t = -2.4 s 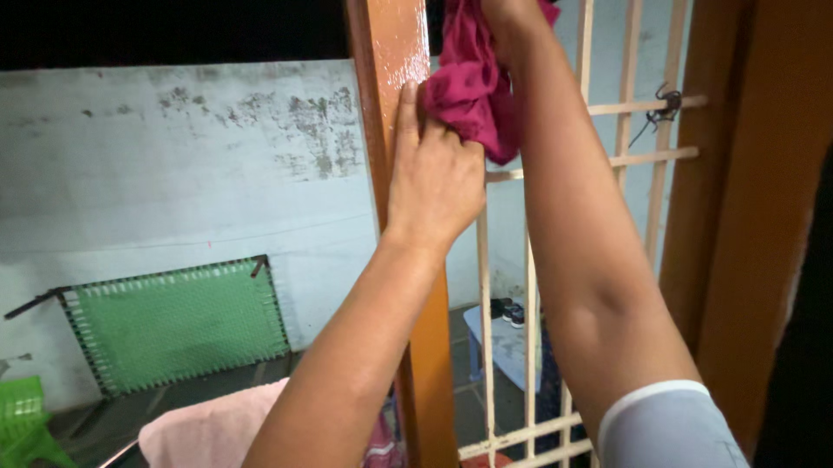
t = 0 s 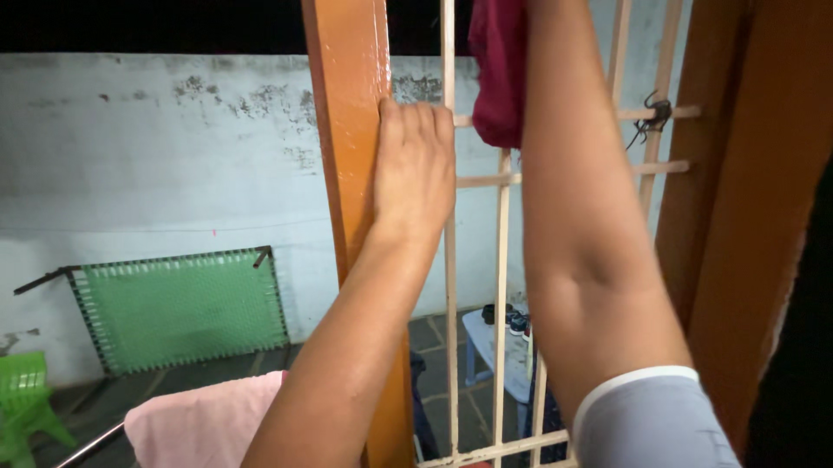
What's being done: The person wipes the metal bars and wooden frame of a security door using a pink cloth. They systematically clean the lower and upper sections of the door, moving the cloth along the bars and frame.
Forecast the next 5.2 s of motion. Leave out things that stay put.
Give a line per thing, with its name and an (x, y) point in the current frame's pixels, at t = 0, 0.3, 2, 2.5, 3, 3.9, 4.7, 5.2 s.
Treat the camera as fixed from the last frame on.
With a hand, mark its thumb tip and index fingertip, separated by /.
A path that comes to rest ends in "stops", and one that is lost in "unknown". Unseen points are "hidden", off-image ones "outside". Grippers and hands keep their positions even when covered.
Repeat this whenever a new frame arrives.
dark pink cleaning cloth: (498, 72) (513, 90) hidden hidden (641, 35) (658, 106) hidden hidden
left hand: (433, 140)/(423, 102) (434, 115)/(424, 81) (507, 118)/(474, 75) (530, 118)/(474, 119) (514, 108)/(476, 103) (496, 93)/(478, 65) (517, 116)/(472, 91) (526, 105)/(469, 121)
right hand: outside/(501, 0) (488, 11)/(490, 27) unknown

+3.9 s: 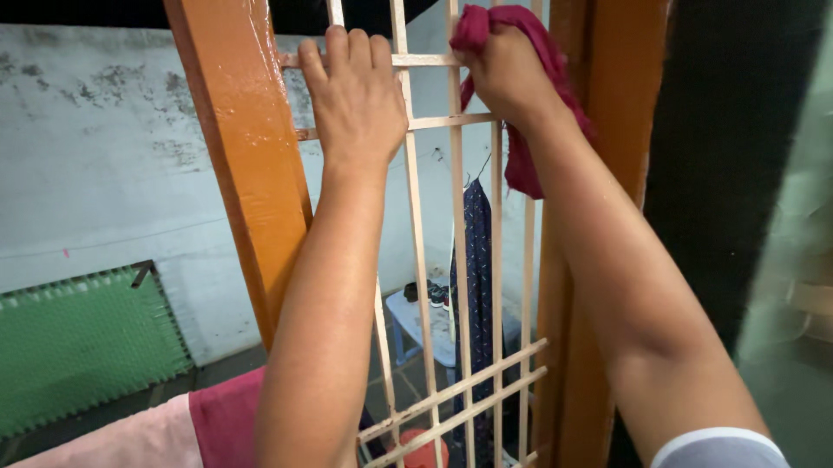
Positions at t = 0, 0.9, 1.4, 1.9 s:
left hand: (394, 72)/(372, 43) (416, 95)/(369, 72) (422, 84)/(370, 102) (443, 97)/(436, 24)

